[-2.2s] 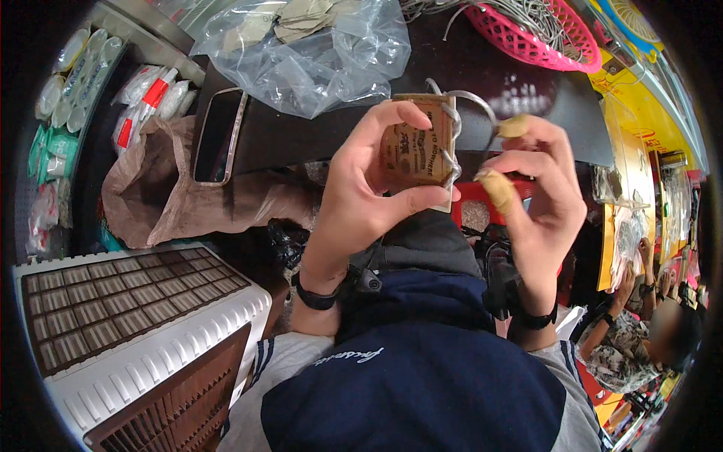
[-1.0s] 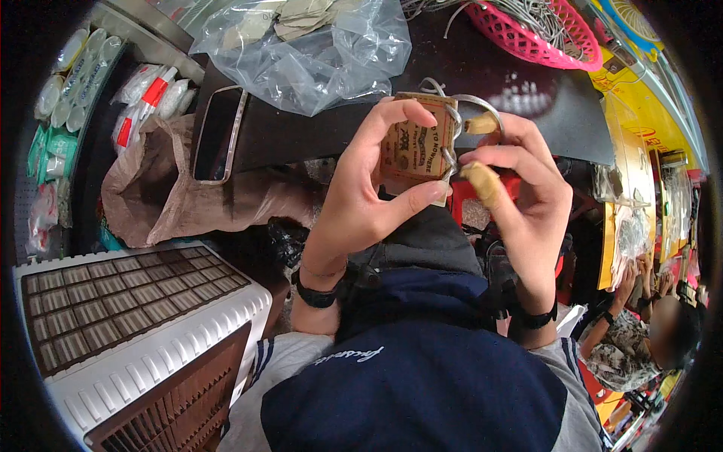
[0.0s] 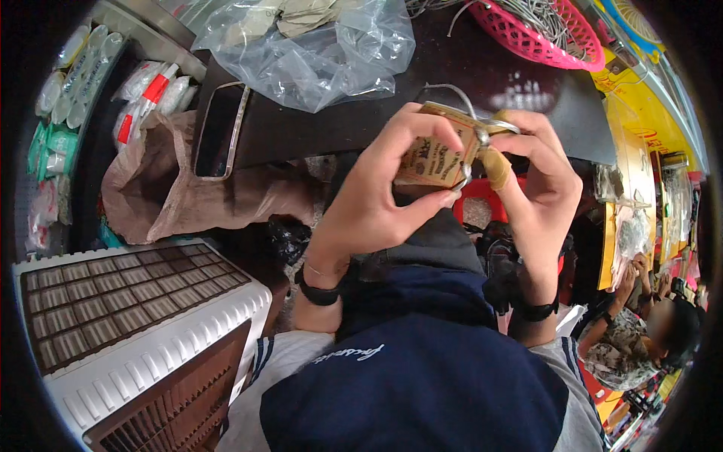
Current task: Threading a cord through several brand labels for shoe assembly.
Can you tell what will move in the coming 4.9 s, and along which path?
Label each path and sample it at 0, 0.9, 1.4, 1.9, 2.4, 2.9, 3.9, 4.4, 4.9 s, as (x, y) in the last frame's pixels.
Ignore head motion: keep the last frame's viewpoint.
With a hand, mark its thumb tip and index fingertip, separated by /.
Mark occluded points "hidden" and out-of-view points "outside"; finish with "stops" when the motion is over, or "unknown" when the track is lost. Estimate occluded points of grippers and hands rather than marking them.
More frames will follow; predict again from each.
brown and grey label stack: (438, 153) (417, 162) (420, 161) (436, 159) (449, 165) (438, 162) (461, 200) (463, 254) (464, 271)
grey cord: (477, 122) (474, 112) (470, 111) (463, 113) (460, 108) (492, 102) (529, 148) (572, 219) (563, 264)
left hand: (449, 199)/(454, 148) (422, 222)/(427, 141) (423, 220)/(417, 133) (442, 196)/(449, 150) (438, 197)/(457, 165) (443, 196)/(448, 158) (462, 221)/(479, 202) (475, 242)/(489, 231) (451, 255)/(484, 252)
right hand: (489, 159)/(497, 142) (502, 155)/(511, 136) (461, 177)/(468, 152) (484, 168)/(494, 142) (496, 136)/(491, 121) (521, 112)/(515, 114) (555, 118)/(536, 126) (640, 144)/(613, 126) (640, 190)/(620, 144)

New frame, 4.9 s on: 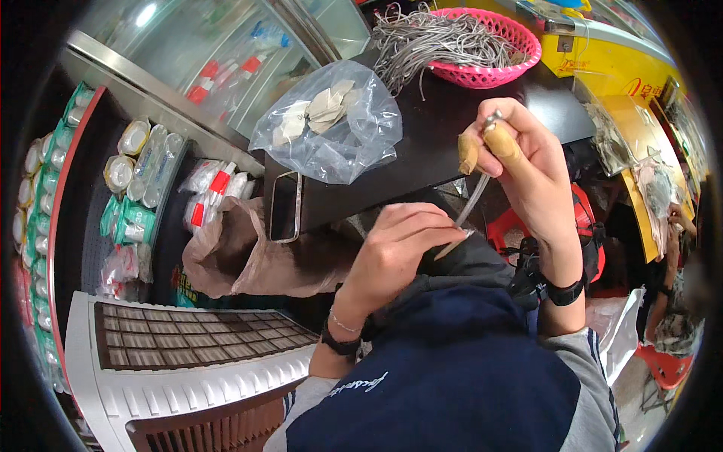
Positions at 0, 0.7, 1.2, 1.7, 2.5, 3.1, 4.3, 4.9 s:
brown and grey label stack: (450, 246) (444, 252) (437, 261) (430, 228) (397, 202) (392, 241) (568, 126) hidden
grey cord: (474, 198) (433, 230) (431, 214) (429, 184) (405, 174) (361, 181) (594, 100) hidden
left hand: (438, 239)/(456, 228) (414, 233)/(423, 221) (425, 217)/(426, 189) (428, 197)/(413, 152) (398, 169)/(364, 147) (327, 146)/(299, 146) (350, 175)/(335, 163) (313, 178)/(304, 174)
right hand: (494, 127)/(473, 115) (458, 246)/(457, 224) (450, 223)/(460, 190) (438, 191)/(429, 155) (424, 218)/(415, 192) (413, 223)/(400, 196) (588, 114)/(579, 120) (631, 128)/(631, 114)

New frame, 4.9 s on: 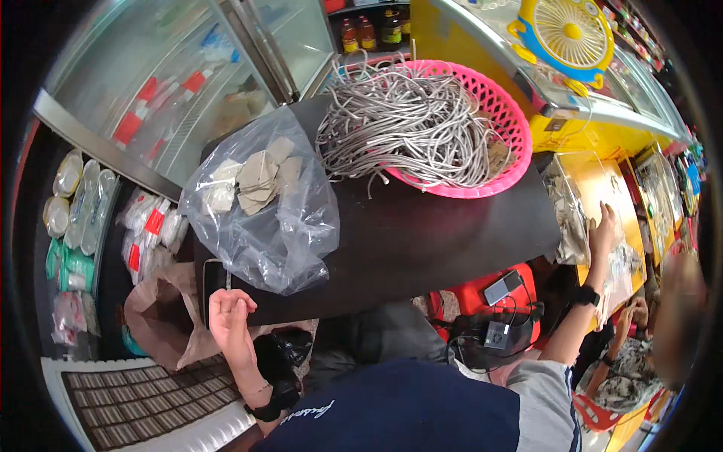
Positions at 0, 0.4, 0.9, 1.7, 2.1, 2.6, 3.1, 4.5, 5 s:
brown printed label: hidden hidden hidden (497, 119) (362, 226) (352, 259) (343, 266) (315, 294) (314, 298)
plain grey card label: hidden hidden hidden (258, 178) (260, 201) (305, 271) (307, 241) (274, 296) (284, 297)
left hand: (240, 301)/(231, 294) (253, 306)/(244, 296) (251, 258)/(239, 245) (260, 180)/(239, 169) (273, 236)/(214, 193) (331, 295)/(283, 246) (314, 290)/(316, 275) (328, 338)/(297, 261) (329, 350)/(306, 259)
right hand: (598, 217)/(603, 202) (520, 159)/(515, 142) (499, 150)/(502, 133) (524, 140)/(528, 129) (386, 249)/(390, 248) (375, 273)/(391, 272) (375, 270)/(385, 270) (344, 316)/(331, 282) (347, 325)/(325, 288)

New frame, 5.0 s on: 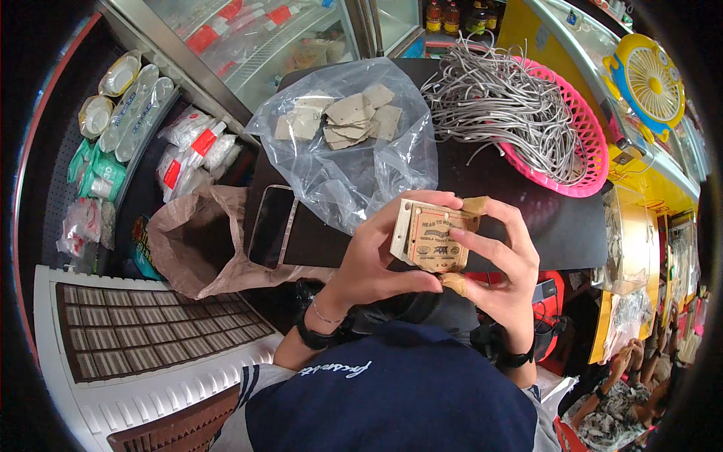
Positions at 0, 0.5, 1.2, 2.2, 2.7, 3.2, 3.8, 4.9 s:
brown printed label: (437, 240) (436, 240) (435, 240) (441, 232) (425, 207) (412, 206) (400, 208) (388, 217)
plain grey card label: (402, 232) (403, 235) (404, 238) (452, 259) (433, 233) (421, 233) (422, 232) (413, 237)
grey cord: hidden hidden hidden hidden hidden hidden (481, 149) (463, 184)
left hand: (445, 298)/(445, 197) (439, 298)/(439, 189) (440, 301)/(443, 192) (437, 243)/(432, 174) (426, 225)/(431, 200) (416, 225)/(419, 192) (414, 231)/(405, 190) (408, 245)/(392, 193)
right hand: (451, 278)/(455, 232) (452, 281)/(453, 234) (453, 281)/(452, 236) (465, 252)/(457, 233) (494, 188)/(489, 164) (504, 168)/(505, 145) (499, 159)/(501, 144) (450, 239)/(442, 223)

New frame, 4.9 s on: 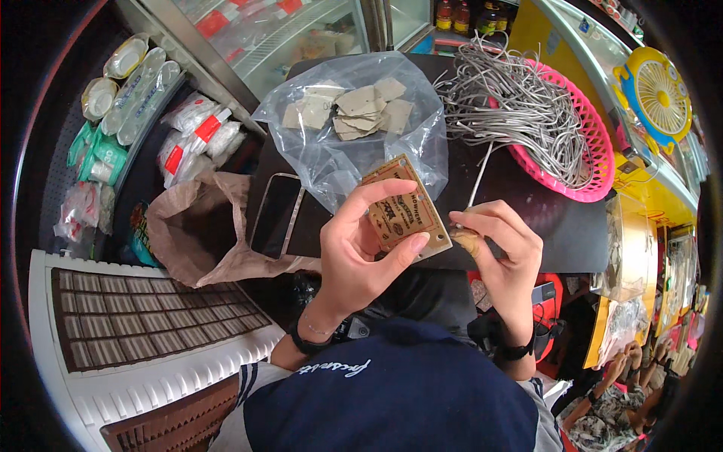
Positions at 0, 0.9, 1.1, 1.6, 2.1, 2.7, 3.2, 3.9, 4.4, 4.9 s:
brown printed label: (404, 210) (412, 211) (413, 209) (415, 209) (427, 202) (415, 191) (420, 192) (417, 191) (428, 191) (436, 194)
plain grey card label: (429, 232) (436, 232) (438, 231) (442, 232) (451, 228) hidden hidden hidden hidden (427, 190)
grey cord: (479, 181) (479, 183) (480, 182) (487, 179) (484, 178) (476, 175) (474, 169) stops
left hand: (424, 239)/(410, 185) (431, 246)/(422, 190) (432, 244)/(423, 190) (434, 240)/(426, 187) (446, 231)/(432, 178) (439, 216)/(422, 177) (438, 213)/(429, 184) (435, 210)/(420, 179) (443, 214)/(436, 196) (444, 214)/(445, 200)
right hand: (463, 235)/(457, 219) (468, 242)/(484, 244) (464, 246)/(478, 242) (468, 239)/(483, 236) (474, 232)/(507, 232) (460, 231)/(462, 212) (462, 220)/(465, 205) (458, 216)/(461, 197) (456, 214)/(464, 201) (456, 211)/(466, 201)

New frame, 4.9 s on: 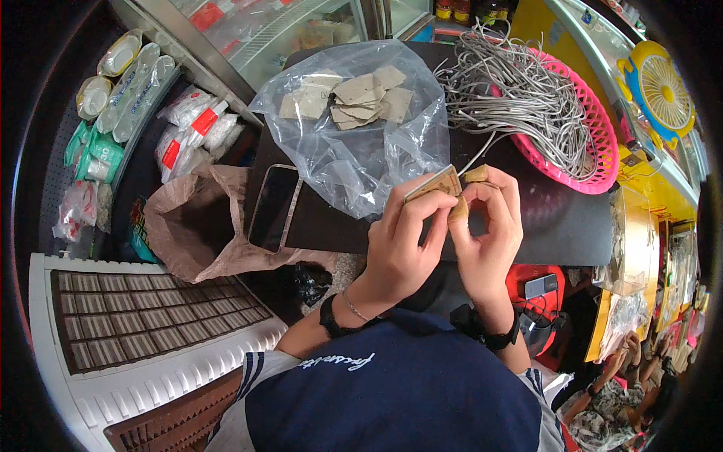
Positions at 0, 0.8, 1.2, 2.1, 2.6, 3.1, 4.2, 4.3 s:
brown printed label: (436, 184) (375, 150) (345, 149) (219, 194) (358, 187) (276, 158) (234, 164) (233, 164)
plain grey card label: (427, 181) (384, 147) (361, 131) (230, 175) (380, 233) hidden hidden hidden
grey cord: (474, 158) (414, 201) (396, 234) (316, 245) (401, 226) (375, 210) (351, 211) (351, 211)
left hand: (445, 205)/(445, 191) (397, 163)/(378, 141) (372, 167)/(351, 152) (257, 217)/(229, 186) (398, 241)/(384, 196) (319, 172)/(293, 145) (254, 156)/(235, 143) (252, 156)/(234, 143)
right hand: (457, 202)/(468, 192) (446, 322)/(447, 313) (476, 282)/(483, 267) (396, 267)/(391, 264) (403, 260)/(406, 223) (433, 245)/(416, 280) (436, 262)/(425, 281) (437, 262)/(425, 281)

